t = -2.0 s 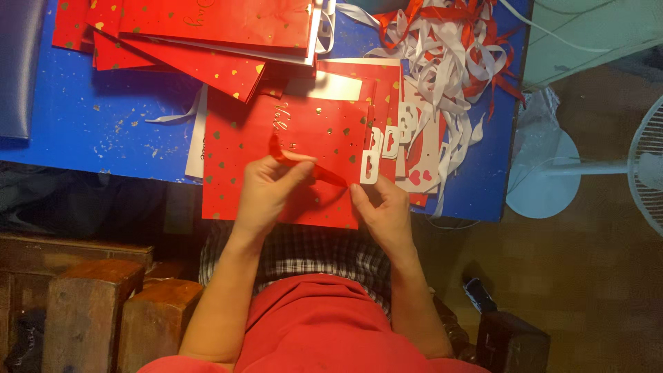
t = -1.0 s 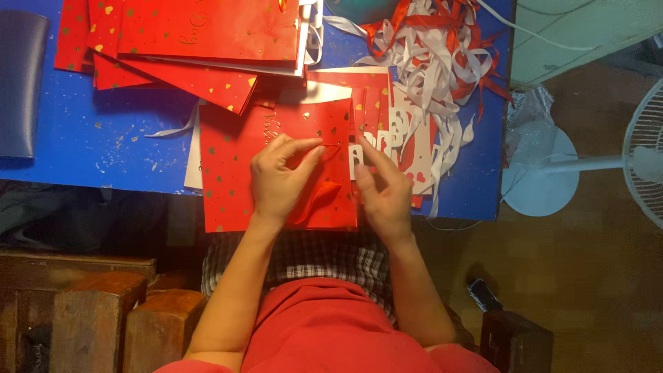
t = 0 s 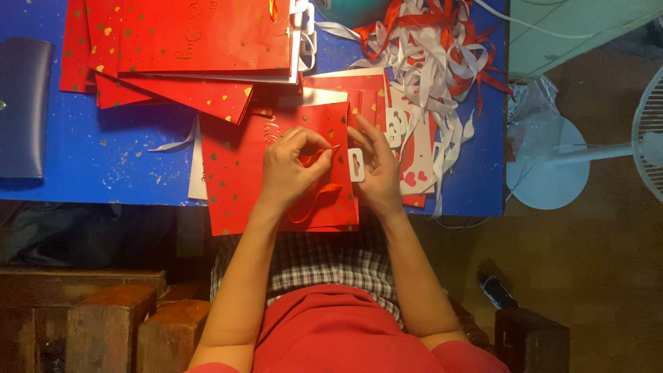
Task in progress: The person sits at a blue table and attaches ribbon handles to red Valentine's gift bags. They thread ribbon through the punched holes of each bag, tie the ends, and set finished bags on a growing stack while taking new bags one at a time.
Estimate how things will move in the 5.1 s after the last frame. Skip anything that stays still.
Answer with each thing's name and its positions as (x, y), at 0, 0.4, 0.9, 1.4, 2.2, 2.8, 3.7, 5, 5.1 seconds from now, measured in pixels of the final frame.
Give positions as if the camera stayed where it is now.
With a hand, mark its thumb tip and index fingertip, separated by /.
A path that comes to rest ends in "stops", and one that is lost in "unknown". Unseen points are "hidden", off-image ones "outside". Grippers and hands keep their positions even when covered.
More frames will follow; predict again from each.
red satin ribbon: (313, 201) (313, 204) (322, 197) (324, 197) (333, 189) (335, 164) (395, 144) (342, 140) (347, 137)
left hand: (328, 151)/(323, 147) (333, 148)/(330, 144) (332, 145)/(327, 143) (334, 152)/(332, 146) (335, 167)/(337, 151) (300, 138)/(307, 126) (362, 181)/(349, 134) (321, 188)/(319, 157) (325, 188)/(325, 158)
right hand: (347, 157)/(360, 118) (347, 156)/(345, 138) (380, 137)/(376, 136) (354, 149)/(351, 135) (366, 140)/(365, 135) (358, 147)/(359, 142) (430, 135)/(425, 128) (345, 183)/(336, 176) (363, 176)/(358, 147)

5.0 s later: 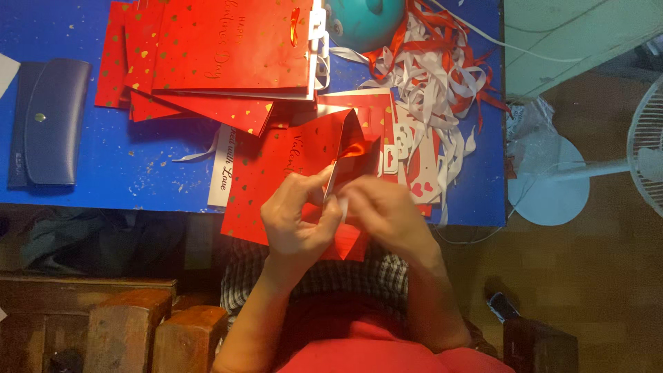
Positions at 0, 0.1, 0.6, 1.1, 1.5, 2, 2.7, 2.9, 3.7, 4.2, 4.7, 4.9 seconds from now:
red Valentine's gift bag: (295, 184) (297, 186) (302, 185) (350, 188) (334, 202) (311, 188) stops
red satin ribbon: (353, 151) (357, 149) (390, 168) (415, 182) hidden hidden hidden hidden hidden hidden hidden hidden
red satin ribbon: hidden hidden hidden hidden hidden (375, 62) (371, 70) (371, 124) (376, 140) (510, 169) (428, 209) (426, 209)
left hand: (332, 197)/(332, 167) (337, 197)/(337, 168) (349, 199)/(349, 171) (361, 207)/(366, 184) (368, 319)/(372, 321) (386, 212)/(372, 161) (374, 188)/(362, 163) (361, 172)/(356, 161) (370, 190)/(366, 185) (388, 209)/(370, 161) (348, 198)/(342, 204) (345, 200)/(342, 203)
right hand: (354, 194)/(345, 187) (372, 186)/(367, 159) (393, 187)/(405, 159) (427, 207)/(439, 160) (430, 221)/(420, 209) (401, 183)/(379, 163) (361, 99)/(364, 73) (365, 169)/(358, 156) (367, 190)/(369, 176) (613, 192)/(592, 184) (367, 182)/(365, 177) (361, 185)/(361, 178)

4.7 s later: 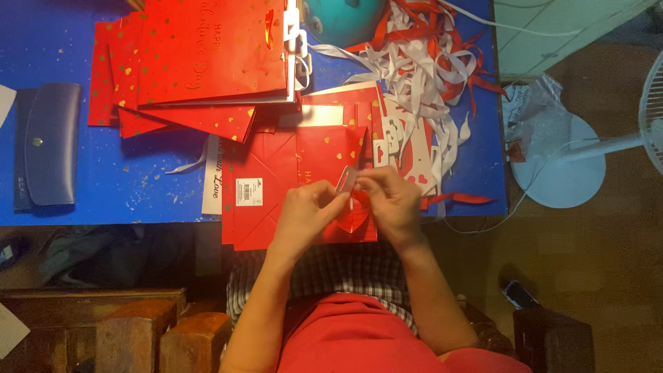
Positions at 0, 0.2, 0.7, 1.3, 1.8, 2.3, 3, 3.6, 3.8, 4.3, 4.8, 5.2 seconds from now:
red satin ribbon: (427, 201) (425, 201) (353, 221) (352, 216) (351, 209) (353, 211) (344, 202) (350, 219) (348, 219) (320, 196) (318, 199) (306, 230)
left hand: (345, 196)/(341, 202) (343, 198)/(341, 201) (342, 202)/(339, 213) (340, 211)/(345, 209) (342, 207)/(339, 208) (345, 208)/(343, 206) (341, 196)/(339, 196) (349, 222)/(348, 201) (347, 209)/(346, 202) (323, 187)/(337, 186) (334, 192)/(334, 189) (326, 227)/(320, 217)
right hand: (363, 178)/(361, 173) (358, 182)/(357, 174) (353, 208)/(353, 205) (353, 213)/(358, 208) (358, 212)/(360, 204) (359, 211)/(362, 205) (357, 208)/(361, 204) (359, 208)/(358, 195) (361, 209)/(358, 194) (360, 210)/(355, 193) (357, 205)/(362, 189) (364, 193)/(368, 172)

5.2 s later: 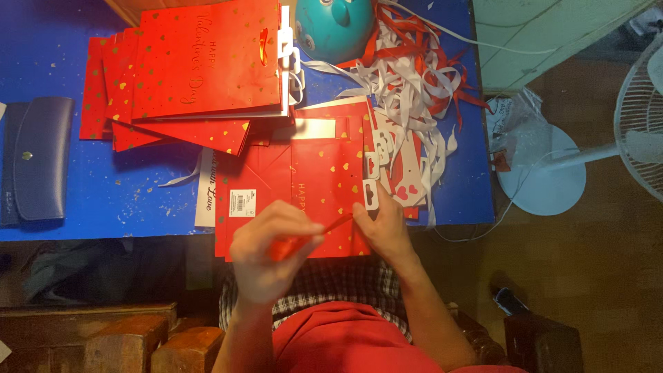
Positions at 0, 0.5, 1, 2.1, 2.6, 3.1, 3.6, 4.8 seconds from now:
red satin ribbon: (300, 241) (230, 250) (326, 238) (347, 234) (347, 234) (348, 235) (350, 241) (351, 240)
left hand: (320, 238)/(314, 228) (161, 272)/(173, 258) (334, 188)/(336, 174) (343, 176)/(340, 175) (339, 179)/(336, 179) (340, 182)/(333, 184) stops
right hand: (356, 203)/(360, 183) (357, 202)/(361, 181) (350, 195)/(351, 185) (356, 175)/(353, 174) (355, 178)/(357, 175) stops

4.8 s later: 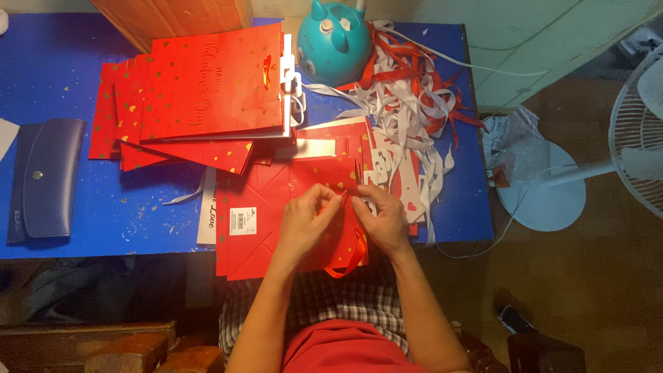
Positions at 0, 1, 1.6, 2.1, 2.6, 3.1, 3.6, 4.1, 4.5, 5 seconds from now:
red satin ribbon: (351, 257) (350, 259) (353, 257) (350, 259) (344, 261) (342, 247) (344, 241) (354, 207) (363, 190) (370, 187)
left hand: (339, 198)/(332, 203) (345, 194)/(338, 199) (351, 194)/(338, 197) (346, 187)/(336, 196) (356, 192)/(331, 198) (344, 189)/(337, 200) stops
right hand: (353, 200)/(357, 189) (360, 200)/(352, 192) (363, 191)/(351, 186) (360, 191)/(353, 185) (350, 202)/(349, 194) (350, 197)/(351, 186) (352, 196)/(354, 186) (363, 191)/(373, 176) (366, 182)/(364, 180) (378, 178)/(376, 181)

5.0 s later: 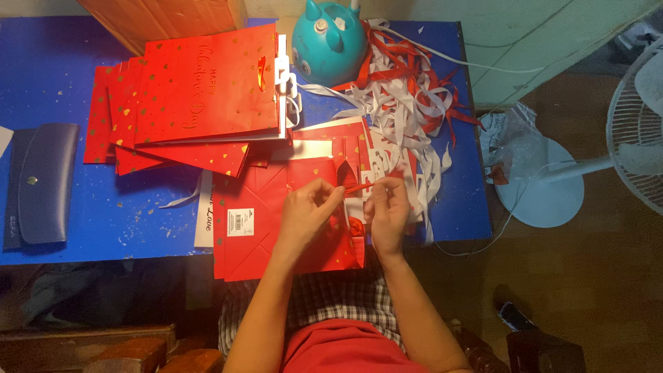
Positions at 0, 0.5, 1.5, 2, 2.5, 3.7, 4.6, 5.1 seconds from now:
red Valentine's gift bag: (292, 218) (292, 218) (286, 235) (285, 240) (281, 161) (215, 94) stops
red satin ribbon: (368, 186) (413, 184) hidden hidden (355, 143) (275, 86) stops
red satin ribbon: hidden hidden hidden hidden hidden (364, 74) (348, 84) (336, 161)
left hand: (340, 189)/(335, 201) (337, 188)/(332, 202) (309, 201)/(300, 225) (333, 211)/(324, 227) (365, 240)/(351, 249) (359, 226)/(340, 185) (351, 199)/(333, 163) (339, 196)/(339, 188)
right hand: (376, 178)/(374, 180) (442, 184)/(444, 171) (342, 242)/(341, 227) (354, 243)/(366, 190) (366, 157)/(380, 117) (298, 182)/(294, 152) (339, 90)/(341, 67) (350, 212)/(339, 190)

